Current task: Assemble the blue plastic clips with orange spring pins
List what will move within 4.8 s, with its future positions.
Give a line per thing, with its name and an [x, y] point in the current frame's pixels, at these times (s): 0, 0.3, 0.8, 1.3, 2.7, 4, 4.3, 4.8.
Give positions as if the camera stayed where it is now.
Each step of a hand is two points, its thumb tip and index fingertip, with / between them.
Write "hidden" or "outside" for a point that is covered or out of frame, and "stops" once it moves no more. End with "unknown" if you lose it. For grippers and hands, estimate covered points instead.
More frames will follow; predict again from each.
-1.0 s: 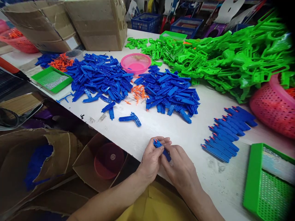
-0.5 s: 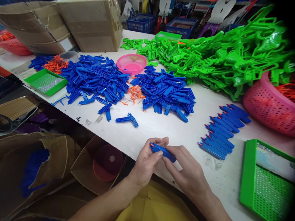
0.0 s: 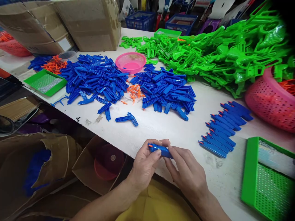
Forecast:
blue clip with orange tip: [161, 150] [162, 150] [165, 152] [165, 156] [206, 154] [218, 159] stops
blue plastic clip body: [122, 119] [122, 119] [122, 119] [122, 119] [121, 118] [152, 153] [141, 148] [142, 149]
blue plastic clip cover: hidden hidden hidden hidden hidden [169, 136] [184, 142] [184, 142]
left hand: [161, 151]/[160, 145] [162, 150]/[161, 144] [163, 153]/[161, 139] [161, 154]/[160, 153] [126, 122]/[128, 116] [148, 140]/[157, 139] [136, 136]/[145, 134] [138, 138]/[146, 135]
right hand: [168, 157]/[168, 146] [169, 156]/[168, 145] [170, 157]/[168, 152] [172, 159]/[170, 158] [197, 156]/[198, 147] [177, 135]/[172, 134] [150, 119]/[145, 117] [161, 139]/[155, 134]

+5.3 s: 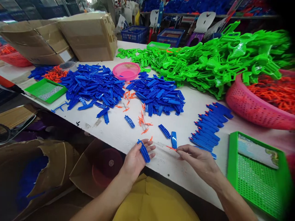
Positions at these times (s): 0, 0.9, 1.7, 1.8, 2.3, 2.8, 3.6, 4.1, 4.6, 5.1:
blue plastic clip body: [144, 152] [162, 168] [170, 168] [169, 167] [163, 161] [164, 158] [164, 159] [161, 164] [158, 163] [162, 161]
blue plastic clip cover: [174, 140] [174, 140] [174, 140] [174, 140] [174, 140] [174, 140] [174, 140] [178, 141] [173, 157] [177, 163]
orange spring pin: [172, 149] [172, 149] [173, 162] [168, 161] [162, 159] [164, 161] [163, 160] [156, 160] [153, 158] [157, 156]
left hand: [142, 142]/[147, 141] [159, 154]/[163, 155] [159, 150]/[170, 154] [159, 150]/[171, 155] [158, 150]/[170, 154] [166, 154]/[170, 155] [164, 153]/[169, 150] [157, 151]/[161, 149] [153, 150]/[159, 149] [152, 145]/[163, 148]
right hand: [177, 151]/[176, 154] [195, 159]/[194, 158] [178, 169]/[177, 168] [174, 169]/[172, 168] [168, 165]/[166, 166] [168, 165]/[165, 164] [168, 168]/[165, 156] [181, 154]/[172, 144] [181, 157]/[171, 153] [174, 165]/[174, 159]

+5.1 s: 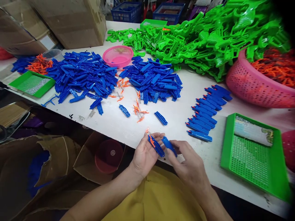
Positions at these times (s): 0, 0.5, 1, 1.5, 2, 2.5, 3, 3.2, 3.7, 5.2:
blue plastic clip body: [156, 146] [158, 147] [158, 147] [164, 147] [165, 147] [199, 141] stops
blue plastic clip body: [124, 111] [124, 111] [124, 111] [124, 111] [124, 111] [124, 111] [125, 112] [125, 115] [121, 126] [151, 137]
blue plastic clip cover: [169, 147] [159, 146] [158, 145] [164, 146] [165, 146] [199, 140] stops
left hand: [146, 132]/[158, 134] [147, 133]/[161, 135] [161, 141]/[162, 136] [166, 149]/[163, 144] [166, 145]/[162, 142] [125, 126]/[127, 122] [121, 113]/[125, 108] [122, 116]/[126, 111] [121, 127]/[121, 122] [143, 125]/[151, 125]
right hand: [169, 149]/[168, 144] [161, 150]/[158, 141] [160, 150]/[157, 142] [168, 151]/[166, 148] [166, 153]/[167, 147] [185, 145]/[184, 138] [148, 133]/[150, 135] [150, 135]/[151, 135] [152, 135]/[151, 135] [151, 137]/[151, 138]

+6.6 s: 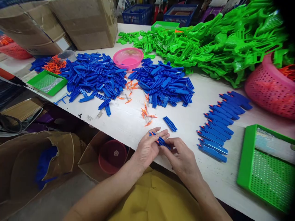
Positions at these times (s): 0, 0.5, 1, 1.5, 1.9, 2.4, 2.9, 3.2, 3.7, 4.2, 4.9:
blue plastic clip body: [161, 141] [154, 139] [153, 141] [155, 143] [160, 144] [159, 144] [158, 143] [164, 142] [166, 142] [168, 144] [208, 157]
blue plastic clip cover: [170, 124] [168, 123] [172, 139] [174, 140] [161, 143] [160, 144] [160, 143] [164, 142] [166, 141] [168, 144] [207, 157]
orange spring pin: [155, 138] [149, 135] [148, 136] [151, 141] hidden hidden hidden hidden hidden hidden hidden
left hand: [161, 135]/[159, 129] [154, 134]/[153, 131] [153, 135]/[152, 131] [146, 130]/[154, 131] [149, 131]/[159, 132] [157, 135]/[161, 134] [162, 139]/[160, 133] [163, 140]/[162, 138] [163, 140]/[162, 137] [165, 143]/[163, 140] [151, 144]/[154, 140]
right hand: [163, 146]/[164, 143] [170, 128]/[169, 125] [179, 141]/[182, 148] [176, 144]/[173, 138] [163, 147]/[160, 137] [162, 148]/[159, 139] [163, 150]/[160, 141] [170, 149]/[167, 138] [173, 150]/[170, 139] [175, 150]/[172, 148] [207, 163]/[209, 150]

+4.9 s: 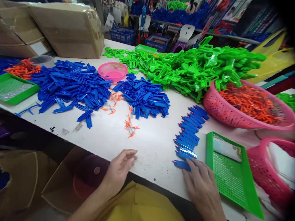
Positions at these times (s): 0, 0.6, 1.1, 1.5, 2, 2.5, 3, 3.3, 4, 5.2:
blue plastic clip body: [183, 165] [191, 163] [193, 164] [202, 159] [198, 161] stops
blue plastic clip cover: [183, 165] [191, 162] [193, 164] [202, 159] [198, 160] stops
blue plastic clip body: [85, 115] [85, 115] [85, 115] [85, 115] [85, 115] [91, 118] [123, 144] [131, 149] [129, 155] [129, 155]
handful of blue clip halves: hidden hidden hidden hidden hidden hidden hidden hidden [83, 96] [100, 127]
row of assembled blue clips: [189, 134] [190, 136] [190, 133] [192, 129] stops
orange spring pin: hidden hidden hidden hidden hidden hidden [145, 136] [160, 145] stops
left hand: [135, 157]/[138, 153] [150, 174]/[158, 161] [196, 169]/[197, 153] [204, 163]/[203, 148] [98, 124]/[99, 115] [91, 120]/[93, 115] [124, 148]/[126, 140] [130, 154]/[133, 144] [94, 101]/[95, 95] [109, 138]/[110, 126]
right hand: [184, 170]/[185, 157] [197, 121]/[199, 117] [188, 104]/[192, 104] [184, 102]/[186, 99] [158, 112]/[161, 105] [128, 137]/[126, 129] [149, 132]/[150, 132] [159, 135]/[160, 134] [146, 152]/[145, 144] [137, 158]/[134, 155]

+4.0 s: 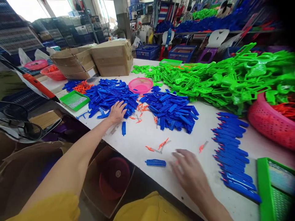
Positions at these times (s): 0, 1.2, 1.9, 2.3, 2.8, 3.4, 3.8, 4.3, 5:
blue plastic clip body: [156, 163] [155, 163] [166, 159] [166, 165] [170, 170] stops
blue plastic clip body: hidden [110, 134] [112, 134] [113, 143] [153, 174] [166, 184] [173, 185] [188, 196] [196, 191]
handful of blue clip halves: [118, 106] [130, 133] stops
orange spring pin: [189, 159] [189, 159] [189, 159] [189, 159] [189, 159] [189, 159] [194, 160] [204, 177] [207, 182]
left hand: [126, 110]/[126, 105] [137, 143]/[138, 132] [113, 136]/[113, 132] [116, 144]/[115, 139] [154, 172]/[153, 165] [166, 175]/[170, 178] [173, 174]/[176, 172] [184, 181]/[185, 184] [186, 175]/[191, 178]
right hand: [173, 164]/[171, 155] [163, 168]/[160, 164] [172, 163]/[171, 158] [172, 169]/[170, 164] [170, 182]/[168, 171] [185, 178]/[182, 178] [202, 165]/[200, 165] [212, 184]/[210, 178] [210, 187]/[208, 186]

